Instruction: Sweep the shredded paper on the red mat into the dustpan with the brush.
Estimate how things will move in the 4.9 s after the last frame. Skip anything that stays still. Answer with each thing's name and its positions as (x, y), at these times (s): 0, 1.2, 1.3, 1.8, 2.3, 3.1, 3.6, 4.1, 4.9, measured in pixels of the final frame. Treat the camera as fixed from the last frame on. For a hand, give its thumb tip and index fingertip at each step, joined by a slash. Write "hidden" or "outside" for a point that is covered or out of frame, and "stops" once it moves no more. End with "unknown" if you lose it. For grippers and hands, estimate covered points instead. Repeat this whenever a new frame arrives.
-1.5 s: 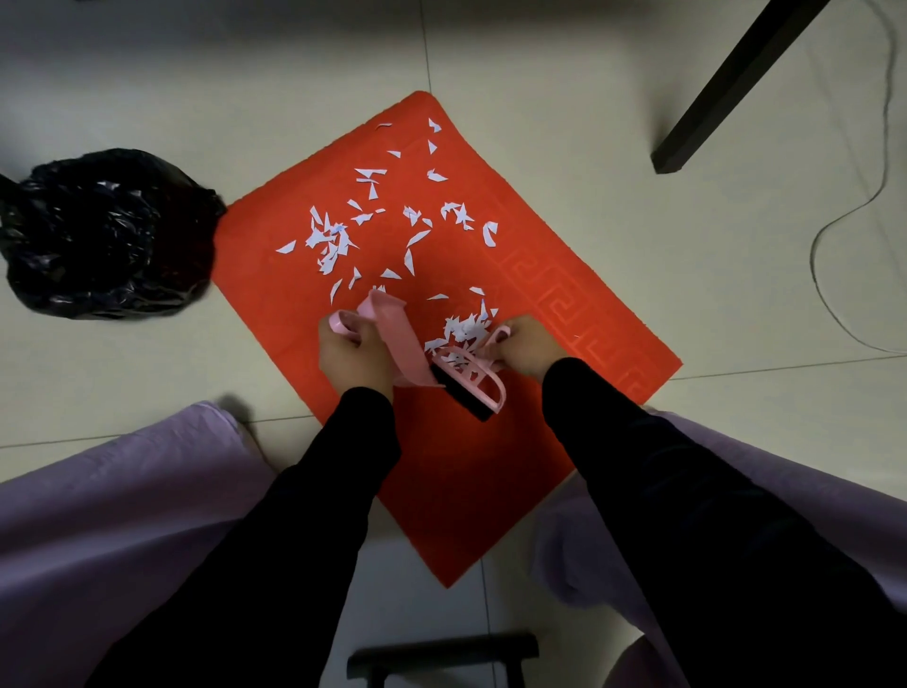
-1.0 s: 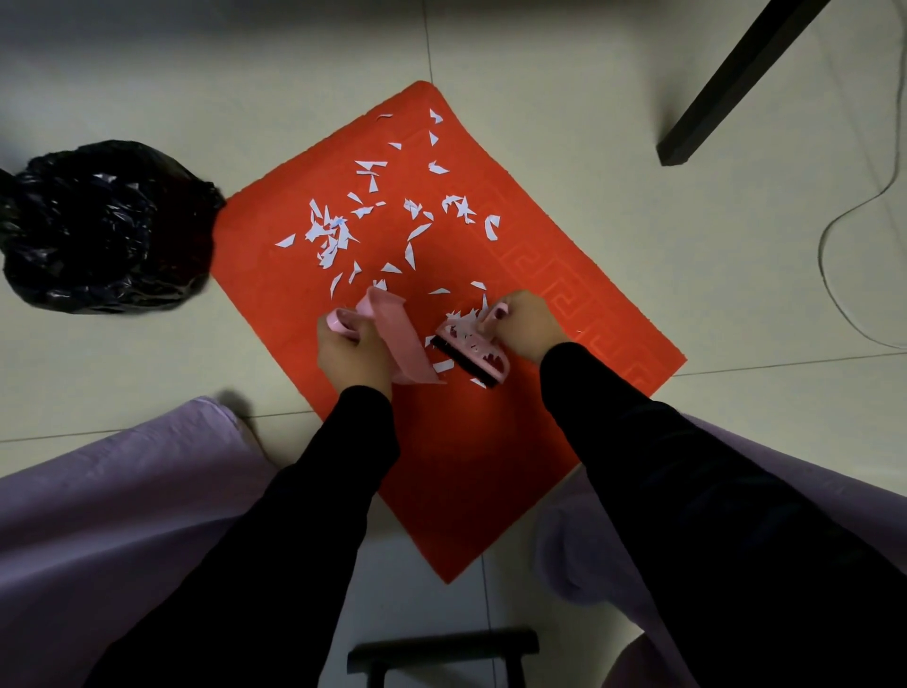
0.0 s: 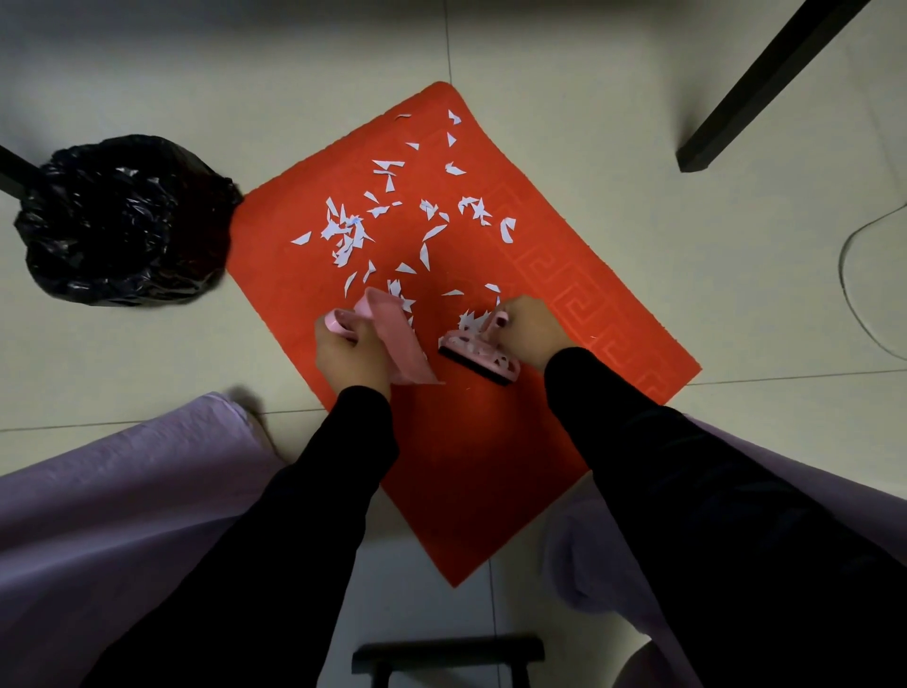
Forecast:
pink dustpan: (394, 336) (357, 343) (352, 344) (337, 348) (341, 348) (328, 338) (316, 329) (317, 331) (308, 325)
pink hand brush: (479, 355) (437, 371) (444, 360) (409, 353) (404, 357) (418, 338) (396, 317) (391, 316) (371, 311)
white paper scraps: (414, 247) (398, 244) (397, 244) (393, 244) (396, 248) (392, 241) stops
left hand: (339, 312)/(348, 317) (295, 324)/(308, 330) (287, 325)/(301, 331) (278, 331)/(295, 335) (281, 331)/(299, 337) (268, 323)/(283, 326) (253, 314)/(271, 318) (254, 316)/(273, 317) (243, 312)/(262, 315)
right hand: (501, 332)/(494, 341) (442, 344)/(449, 359) (460, 333)/(458, 351) (423, 326)/(426, 338) (418, 327)/(419, 342) (437, 308)/(436, 322) (412, 287)/(413, 314) (411, 292)/(406, 316) (385, 281)/(391, 309)

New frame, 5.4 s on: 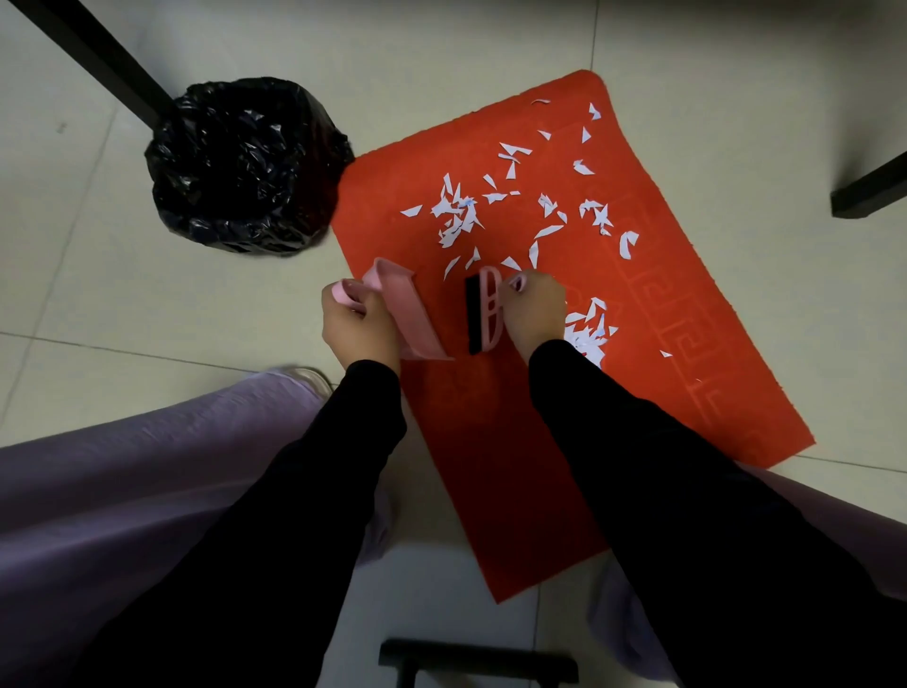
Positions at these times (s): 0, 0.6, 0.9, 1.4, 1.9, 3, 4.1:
pink dustpan: (404, 309) (410, 310) (417, 305) (411, 293) (420, 294) (432, 292) (448, 291)
pink hand brush: (485, 309) (499, 306) (484, 305) (453, 281) (481, 272) (508, 275) (542, 289)
white paper scraps: (523, 238) (524, 236) (526, 240) (525, 231) (528, 230) (532, 228) (540, 228)
left hand: (347, 283)/(364, 289) (353, 285)/(370, 294) (352, 279)/(370, 288) (353, 272)/(369, 280) (362, 270)/(379, 276) (376, 266)/(392, 272) (396, 265)/(405, 272)
right hand: (508, 278)/(504, 307) (523, 275)/(526, 303) (507, 275)/(506, 308) (470, 252)/(465, 270) (510, 256)/(494, 276) (541, 263)/(527, 280) (572, 263)/(569, 289)

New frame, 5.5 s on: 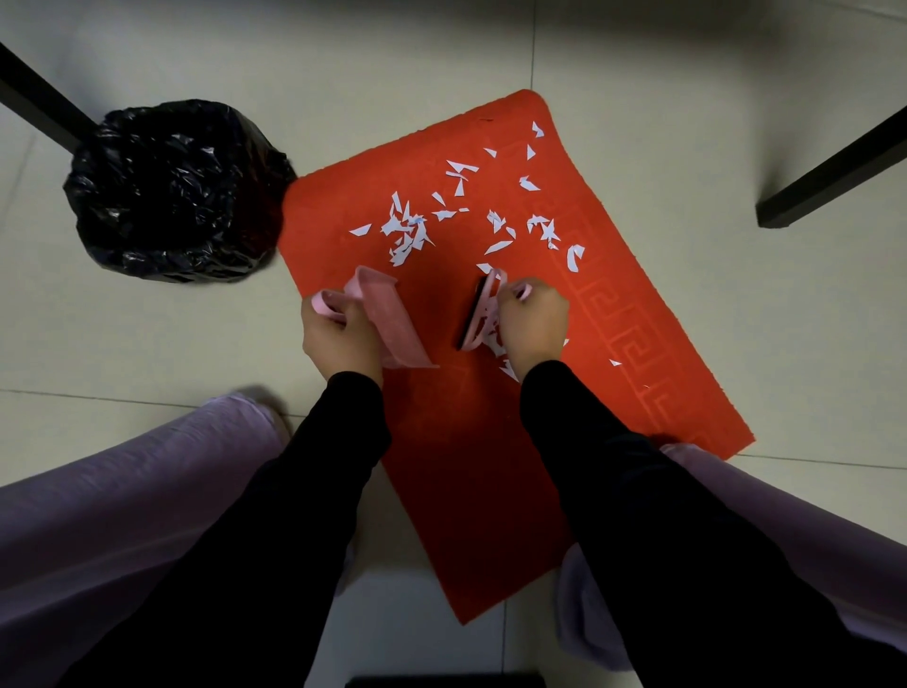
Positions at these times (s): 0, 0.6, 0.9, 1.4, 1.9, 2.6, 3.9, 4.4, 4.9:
pink dustpan: (385, 318) (351, 287) (343, 277) (333, 267) (338, 266) (335, 258) (338, 241) (348, 234) (364, 230)
pink hand brush: (480, 309) (415, 270) (395, 267) (391, 259) (401, 252) (408, 242) (394, 207) (405, 199) (424, 203)
white paper scraps: (479, 252) (470, 233) (468, 226) (467, 223) (469, 222) (474, 214) (485, 209) (489, 211) (497, 214)
left hand: (327, 295)/(341, 299) (290, 266)/(307, 270) (283, 256)/(304, 264) (269, 246)/(288, 253) (274, 246)/(297, 255) (272, 241)/(289, 248) (283, 219)/(295, 228) (294, 211)/(308, 220) (314, 208)/(328, 217)
right hand: (511, 286)/(503, 308) (435, 243)/(435, 257) (414, 239)/(415, 253) (412, 228)/(409, 258) (422, 225)/(418, 251) (433, 218)/(427, 239) (413, 181)/(404, 199) (424, 180)/(418, 194) (442, 194)/(436, 200)

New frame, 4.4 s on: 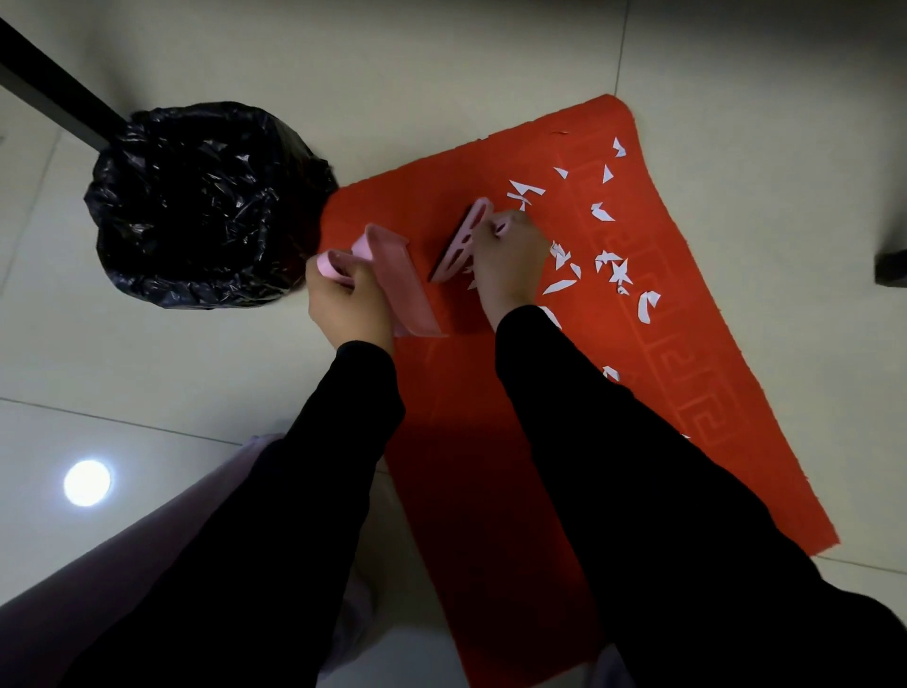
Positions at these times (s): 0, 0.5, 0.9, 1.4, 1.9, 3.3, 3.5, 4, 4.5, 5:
pink dustpan: (394, 281) (413, 279) (425, 281) (412, 279) (405, 282) (456, 293) (454, 294) (454, 292) (448, 297) (466, 301)
pink hand brush: (462, 240) (484, 246) (503, 264) (494, 265) (480, 262) (523, 282) (525, 294) (544, 296) (506, 298) (530, 300)
white paper scraps: (561, 262) (571, 267) (568, 270) (567, 269) (564, 271) (575, 297) (566, 319) (561, 339) (549, 334) (559, 346)
left hand: (334, 256)/(349, 261) (358, 254)/(373, 260) (370, 252)/(384, 256) (355, 250)/(366, 255) (348, 256)/(365, 262) (405, 264)/(414, 268) (402, 263)/(412, 270) (401, 262)/(410, 269) (400, 267)/(411, 275) (415, 270)/(422, 275)
right hand: (487, 219)/(478, 234) (507, 237)/(499, 244) (525, 244)/(520, 246) (524, 245)/(521, 248) (511, 246)/(501, 256) (553, 263)/(544, 279) (555, 274)/(548, 294) (581, 279)/(566, 294) (529, 260)/(527, 286) (558, 268)/(559, 297)

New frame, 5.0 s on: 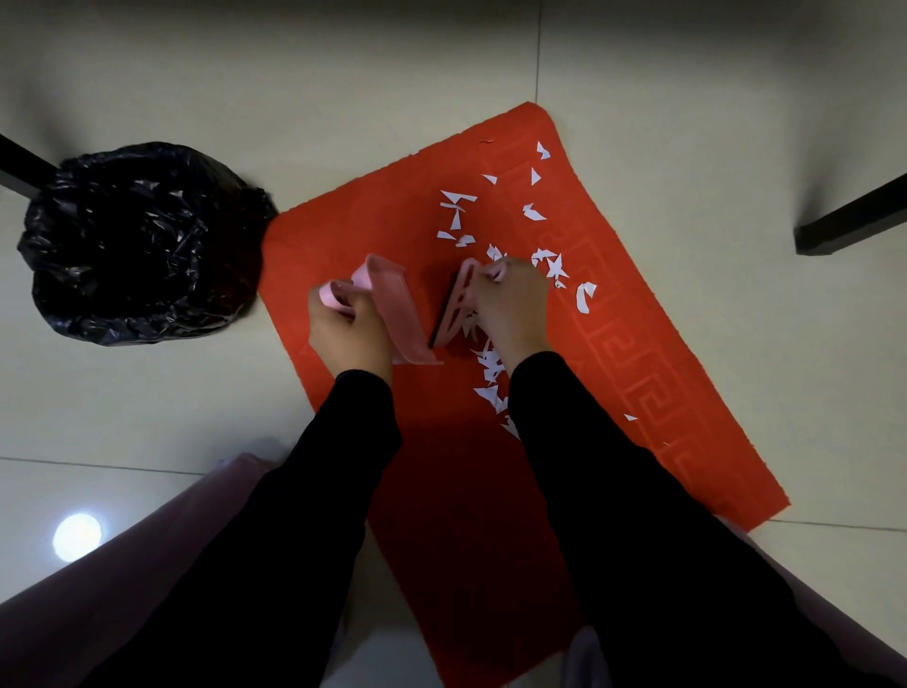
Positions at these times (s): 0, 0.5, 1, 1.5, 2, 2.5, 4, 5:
pink hand brush: (456, 302) (454, 306) (470, 321) (472, 322) (469, 324) (453, 315) (442, 322) (477, 321)
white paper scraps: (489, 343) (488, 346) (492, 357) (496, 360) (497, 363) (491, 362) (502, 343) (496, 354)
right hand: (481, 270)/(480, 297) (476, 274)/(475, 301) (495, 289)/(490, 310) (494, 286)/(491, 311) (477, 277)/(479, 305) (466, 275)/(465, 296) (458, 284)/(454, 307) (499, 292)/(501, 306)

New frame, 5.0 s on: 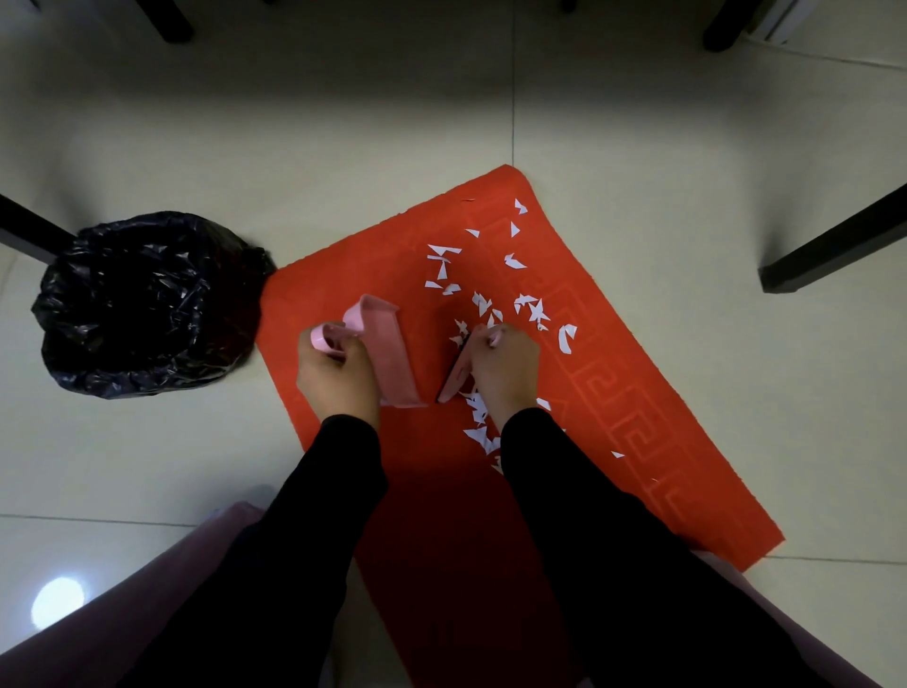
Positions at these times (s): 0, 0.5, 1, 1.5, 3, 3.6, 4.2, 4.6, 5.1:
pink dustpan: (381, 350) (379, 352) (380, 350) (385, 334) (405, 315) (404, 325) (387, 323) (390, 324) (397, 326)
pink hand brush: (461, 365) (460, 367) (458, 352) (458, 302) (467, 307) (475, 324) (441, 282) (457, 310) (465, 302)
white paper scraps: (480, 396) (482, 400) (482, 400) (492, 412) (501, 397) stops
left hand: (333, 329)/(339, 327) (332, 332)/(337, 329) (328, 329)/(336, 328) (333, 313)/(342, 310) (363, 300)/(365, 291) (364, 311)/(359, 301) (343, 311)/(341, 305) (349, 312)/(343, 305) (354, 313)/(350, 306)
right hand: (482, 337)/(482, 350) (484, 340)/(480, 361) (486, 323)/(481, 346) (476, 284)/(471, 284) (494, 294)/(483, 305) (503, 301)/(489, 310) (452, 288)/(443, 290) (477, 294)/(471, 305) (484, 298)/(474, 308)

